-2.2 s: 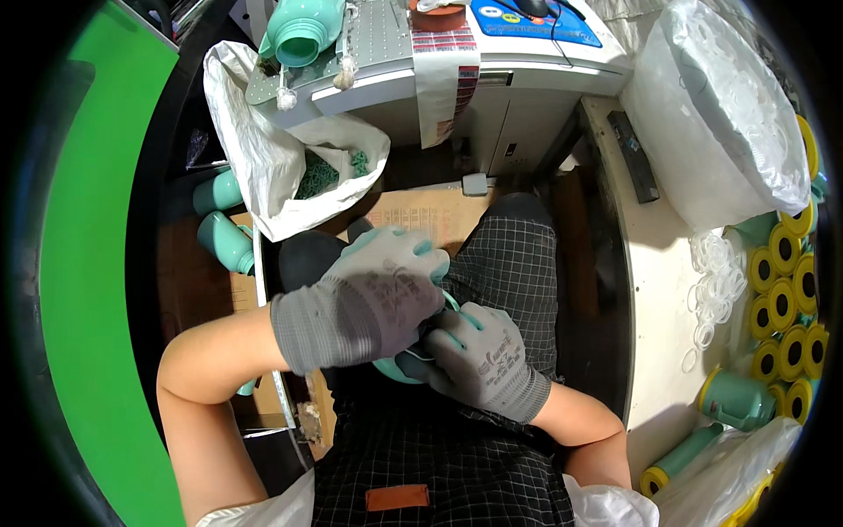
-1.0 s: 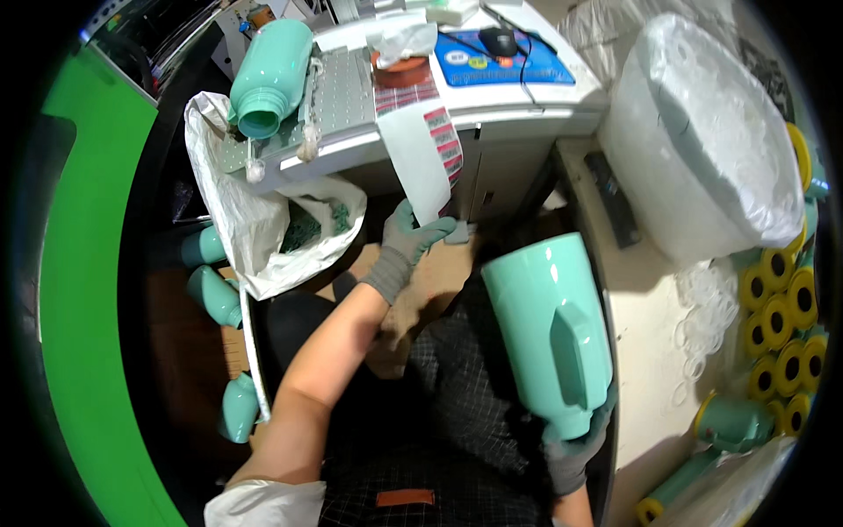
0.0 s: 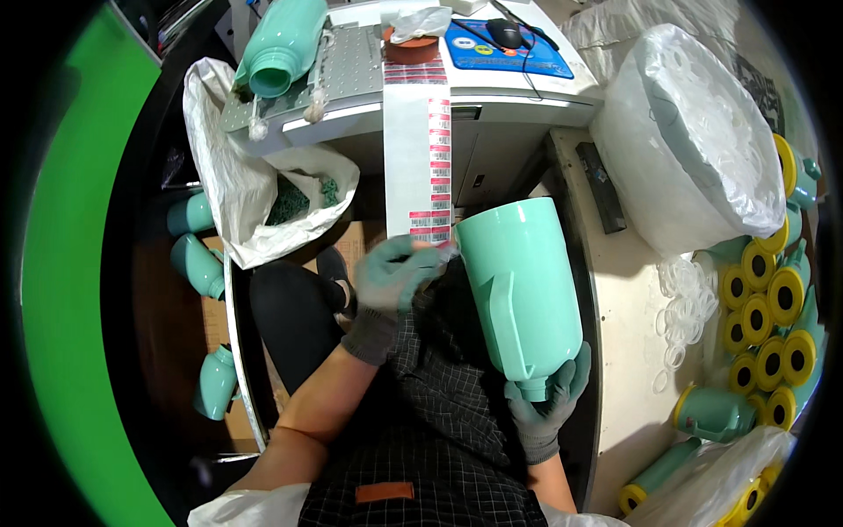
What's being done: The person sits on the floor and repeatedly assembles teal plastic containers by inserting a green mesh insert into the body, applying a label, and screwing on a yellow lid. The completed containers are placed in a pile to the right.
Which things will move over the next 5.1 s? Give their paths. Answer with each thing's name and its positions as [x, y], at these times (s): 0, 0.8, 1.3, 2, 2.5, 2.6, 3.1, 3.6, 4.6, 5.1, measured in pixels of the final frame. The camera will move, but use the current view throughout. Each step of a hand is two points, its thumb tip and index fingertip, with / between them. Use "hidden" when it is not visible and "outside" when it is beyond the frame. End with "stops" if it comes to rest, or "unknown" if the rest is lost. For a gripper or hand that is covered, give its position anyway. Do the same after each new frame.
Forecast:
teal plastic jug body: [522, 295] [550, 284] [416, 42] [296, 26] [280, 43] stops
teal plastic jug body: [282, 45] [282, 45] [240, 220] [341, 366] [373, 364] [385, 361] [397, 368] [384, 360] [401, 329] [469, 327]
yellow screw lid: hidden hidden hidden hidden hidden hidden hidden hidden [504, 326] [557, 302]
strip of red barcode labels: [419, 158] [412, 117] stops
red barcode sticker: [447, 250] [540, 230] hidden hidden outside hidden hidden hidden hidden hidden
left hand: [433, 264]/[432, 250] [321, 167]/[275, 126] [287, 296]/[239, 239] [376, 378]/[355, 303] [328, 323]/[337, 267] [353, 310]/[353, 262] [369, 309]/[380, 265] [352, 303]/[357, 263] [314, 295]/[332, 297] [318, 306]/[313, 263]
right hand: [504, 386]/[567, 358] [539, 375]/[607, 338] [452, 142]/[451, 70] [289, 81]/[258, 64] [518, 288]/[552, 251] [626, 345]/[663, 323] [742, 469]/[747, 474] unknown

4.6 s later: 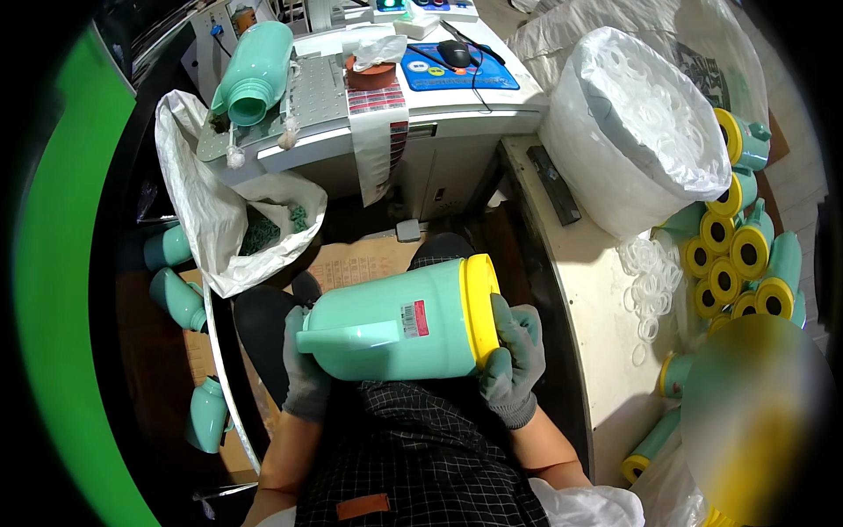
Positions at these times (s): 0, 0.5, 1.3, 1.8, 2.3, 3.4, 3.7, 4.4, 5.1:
teal plastic jug body: [389, 325] [458, 304] [693, 357] hidden hidden [689, 364] stops
teal plastic jug body: [201, 411] [201, 411] [201, 411] [201, 411] [206, 434] [235, 278] [227, 281] [384, 393] [354, 402]
yellow screw lid: [481, 312] [526, 285] [647, 360] hidden hidden [647, 363] stops
teal plastic neck insert: hidden hidden hidden hidden hidden hidden hidden [436, 372] [470, 371]
left hand: [300, 310]/[317, 310] [319, 299]/[308, 266] [451, 366]/[437, 319] [214, 331]/[202, 349] [238, 422]/[204, 413] [259, 298]/[231, 311] [231, 310]/[231, 310] [383, 416]/[341, 323] [442, 423]/[451, 345]
right hand: [486, 351]/[493, 302] [472, 363]/[507, 330] [652, 365]/[668, 366] [521, 307]/[539, 290] [468, 311]/[474, 296] [405, 344]/[411, 316] [390, 346]/[390, 329] [418, 409]/[425, 333] [438, 408]/[442, 385]

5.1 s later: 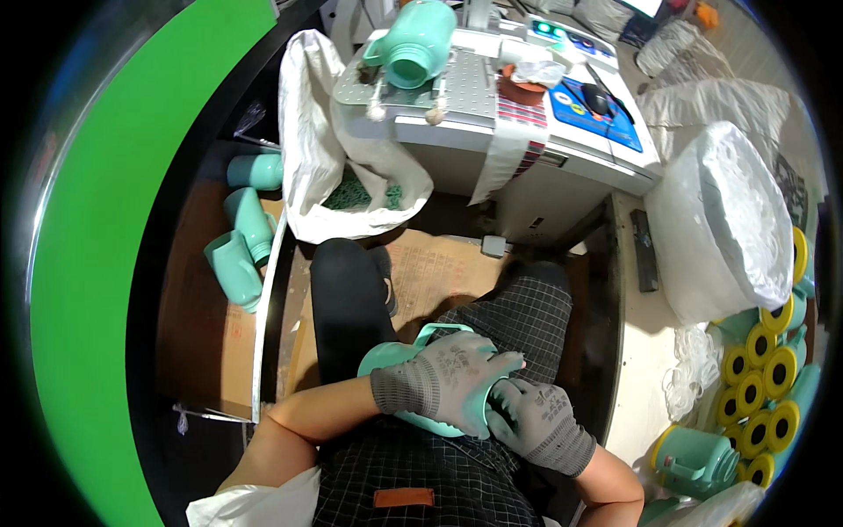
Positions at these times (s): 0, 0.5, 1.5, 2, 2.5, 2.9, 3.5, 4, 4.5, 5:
teal plastic jug body: [424, 382] [392, 362] [522, 381] [535, 376] [520, 379] [505, 382] [480, 385] [491, 381] [552, 350] [602, 325]
strip of red barcode labels: [514, 148] [514, 148] [514, 148] [514, 148] [514, 148] [514, 148] [514, 148] [514, 148] [514, 148] [510, 177]
teal plastic neck insert: [542, 387] [573, 392] hidden hidden hidden hidden hidden hidden hidden hidden
left hand: [481, 432]/[518, 361] [449, 417]/[468, 340] [442, 398]/[488, 351] [460, 372]/[506, 307] [449, 367]/[453, 352] [445, 366]/[477, 337] [439, 352]/[464, 338] [490, 349]/[510, 331] [487, 212]/[482, 190] [502, 250]/[486, 217]
right hand: [485, 416]/[497, 396] [565, 389]/[569, 372] [659, 381]/[666, 379] [550, 334]/[539, 306] [446, 374]/[467, 350] [421, 375]/[445, 343] [418, 397]/[442, 382] [451, 408]/[477, 399] [593, 418]/[585, 391] [584, 401]/[626, 385]

